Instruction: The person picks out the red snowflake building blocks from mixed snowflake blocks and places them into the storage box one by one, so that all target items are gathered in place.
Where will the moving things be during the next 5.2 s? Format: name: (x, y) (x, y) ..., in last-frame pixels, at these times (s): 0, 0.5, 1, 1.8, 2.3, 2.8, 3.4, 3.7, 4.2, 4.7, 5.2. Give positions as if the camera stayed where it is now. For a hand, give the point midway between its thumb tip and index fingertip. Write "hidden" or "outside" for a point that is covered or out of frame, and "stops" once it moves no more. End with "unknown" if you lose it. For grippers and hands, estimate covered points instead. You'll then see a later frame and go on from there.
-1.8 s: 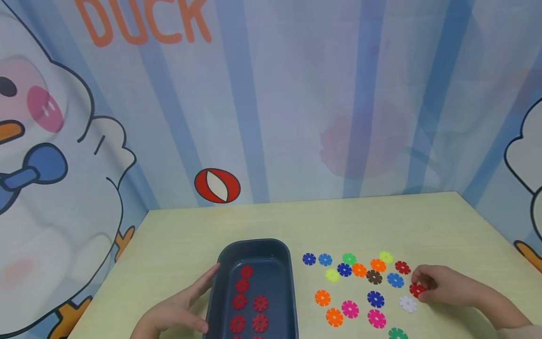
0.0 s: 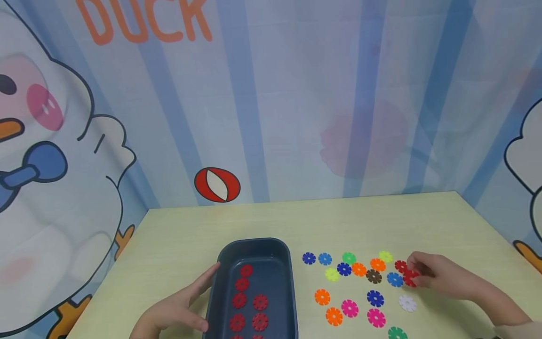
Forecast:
red snowflake block: (411, 277) (380, 268) (339, 267) (284, 269) (261, 274) (257, 276) (257, 281) stops
right hand: (399, 270) (371, 261) (334, 260) (281, 260) (261, 265) (257, 265) (258, 269) (259, 271) (260, 270) (258, 272) (257, 268)

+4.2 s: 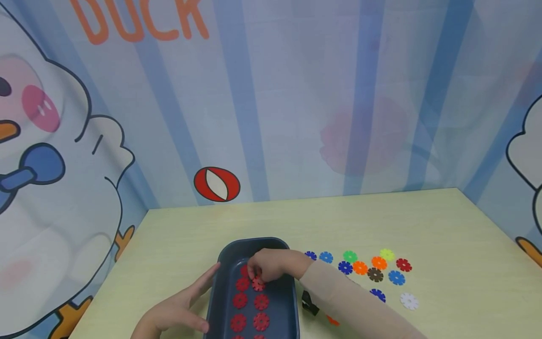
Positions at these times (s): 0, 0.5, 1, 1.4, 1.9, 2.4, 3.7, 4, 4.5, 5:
right hand: (260, 270) (259, 272) (258, 268) (277, 262) (335, 253) (369, 255) (389, 257) stops

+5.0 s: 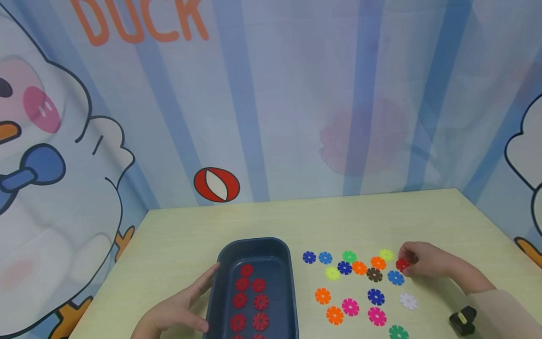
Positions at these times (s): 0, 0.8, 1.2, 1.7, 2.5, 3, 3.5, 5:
red snowflake block: (403, 265) (403, 261) (393, 254) (353, 250) (288, 265) (264, 299) (262, 327) (266, 330)
right hand: (391, 260) (390, 254) (380, 249) (346, 244) (285, 258) (265, 288) (262, 312) (271, 322)

